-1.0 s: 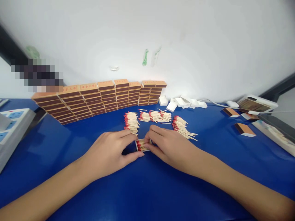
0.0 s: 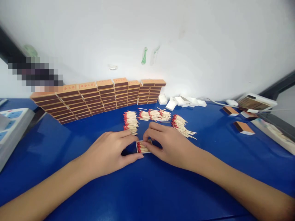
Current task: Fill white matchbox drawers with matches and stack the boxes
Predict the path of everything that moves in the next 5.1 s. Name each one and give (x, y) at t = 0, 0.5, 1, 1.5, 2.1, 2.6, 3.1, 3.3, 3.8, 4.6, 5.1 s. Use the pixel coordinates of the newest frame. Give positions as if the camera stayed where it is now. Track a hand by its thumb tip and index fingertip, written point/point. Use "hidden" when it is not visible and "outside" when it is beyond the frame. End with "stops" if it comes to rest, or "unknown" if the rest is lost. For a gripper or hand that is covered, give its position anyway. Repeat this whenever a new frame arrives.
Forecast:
small bunch of red-tipped matches: hidden hidden hidden hidden (163, 123) (152, 131) (143, 143) (143, 143) (143, 142) hidden hidden
right hand: (145, 142)/(146, 143) (144, 142)/(145, 143) (171, 124)/(176, 127) (166, 132)/(170, 136) (169, 122)/(168, 125) (157, 130)/(157, 133) (148, 140)/(148, 141) (147, 140)/(147, 142) (148, 140)/(142, 142) (152, 136)/(151, 139) (166, 120)/(165, 122)

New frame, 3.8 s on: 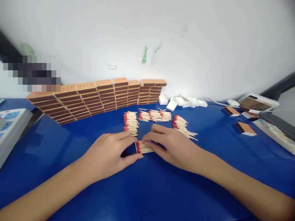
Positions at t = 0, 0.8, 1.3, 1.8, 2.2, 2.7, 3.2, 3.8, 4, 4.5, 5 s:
small bunch of red-tipped matches: hidden hidden hidden hidden hidden hidden (158, 127) (147, 142) (143, 144) (144, 145) hidden
right hand: (149, 142)/(143, 144) (153, 138)/(153, 141) (167, 121)/(166, 124) (166, 121)/(166, 124) (171, 118)/(172, 122) (169, 121)/(170, 124) (160, 126)/(160, 126) (151, 140)/(152, 141) (147, 142)/(147, 144) (148, 141)/(147, 143) (153, 125)/(149, 123)

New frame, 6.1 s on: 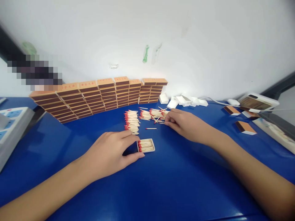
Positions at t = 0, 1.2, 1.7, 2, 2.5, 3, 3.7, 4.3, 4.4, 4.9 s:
red-tipped match: (151, 128) (149, 129) (144, 144) (145, 143) (145, 143) hidden hidden hidden hidden hidden
right hand: (167, 121)/(169, 126) (153, 127)/(154, 130) (149, 142)/(148, 144) (151, 141)/(150, 143) (151, 141)/(150, 144) (161, 121)/(160, 121) (159, 119)/(161, 122) (160, 118)/(159, 119) (159, 118)/(157, 118) (161, 117)/(160, 121)

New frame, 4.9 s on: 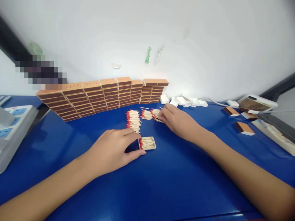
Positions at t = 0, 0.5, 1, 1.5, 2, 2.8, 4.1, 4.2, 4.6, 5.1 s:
white matchbox drawer: (147, 143) (147, 144) (146, 141) (145, 142) (146, 142) (147, 144) (148, 143) (148, 143) (150, 143) (154, 137)
orange matchbox sleeve: (162, 82) (162, 82) (162, 82) (162, 82) (162, 82) (162, 82) (162, 82) (162, 82) (162, 82) (167, 77)
small bunch of red-tipped matches: (159, 118) (160, 119) (148, 137) (146, 143) (146, 143) (147, 144) hidden hidden hidden hidden
left hand: (143, 150)/(140, 141) (144, 150)/(140, 142) (143, 148)/(139, 140) (143, 148)/(138, 141) (143, 148)/(139, 139) (144, 150)/(141, 141) (146, 149)/(146, 135) (147, 152)/(148, 133) (148, 147)/(150, 138) (150, 143)/(149, 136)
right hand: (162, 116)/(161, 120) (162, 117)/(162, 120) (153, 136)/(153, 138) (149, 144)/(150, 145) (150, 144)/(151, 145) (153, 143)/(153, 145) (152, 135)/(154, 135) (156, 125)/(159, 127) (173, 78)/(174, 85) (172, 70)/(172, 72)

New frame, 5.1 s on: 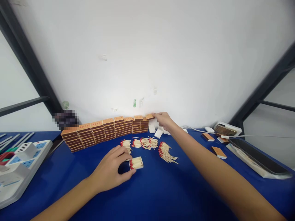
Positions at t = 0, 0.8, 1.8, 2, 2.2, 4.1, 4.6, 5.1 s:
white matchbox drawer: (136, 163) (137, 153) (135, 169) (133, 168) hidden hidden hidden hidden
orange matchbox sleeve: (150, 117) (147, 149) (138, 166) (138, 164) (136, 155) (130, 117) stops
white matchbox drawer: (159, 133) (159, 133) (159, 133) (159, 133) (159, 133) (159, 133) (159, 134) (141, 166)
left hand: (134, 168)/(133, 162) (136, 161)/(134, 151) (142, 178)/(138, 154) (140, 173)/(137, 151) (132, 160)/(132, 147) (129, 154)/(130, 153) (128, 153)/(129, 153) (136, 167)/(135, 150)
right hand: (151, 113)/(153, 113) (149, 142)/(151, 151) (140, 163)/(133, 152) (138, 168)/(132, 152) (136, 164)/(131, 146) (145, 159)/(144, 159) (161, 137)/(161, 140) (148, 163)/(148, 169)

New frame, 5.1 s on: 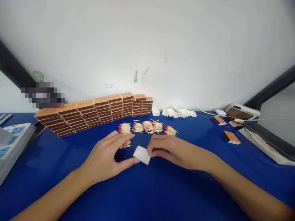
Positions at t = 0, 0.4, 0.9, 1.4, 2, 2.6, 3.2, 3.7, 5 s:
small bunch of red-tipped matches: hidden hidden (152, 135) (151, 138) (152, 142) (152, 142) (143, 156) stops
left hand: (137, 158)/(136, 136) (138, 162)/(140, 150) (139, 160)/(137, 152) (137, 157)/(136, 148) (137, 157)/(135, 148) (138, 158)/(135, 149) stops
right hand: (154, 153)/(153, 160) (154, 139)/(152, 138) (155, 135)/(157, 137) (155, 137)/(158, 139) (156, 141)/(157, 142) (155, 140)/(157, 143) (146, 153)/(147, 155) (155, 138)/(153, 136) (154, 139)/(155, 143)

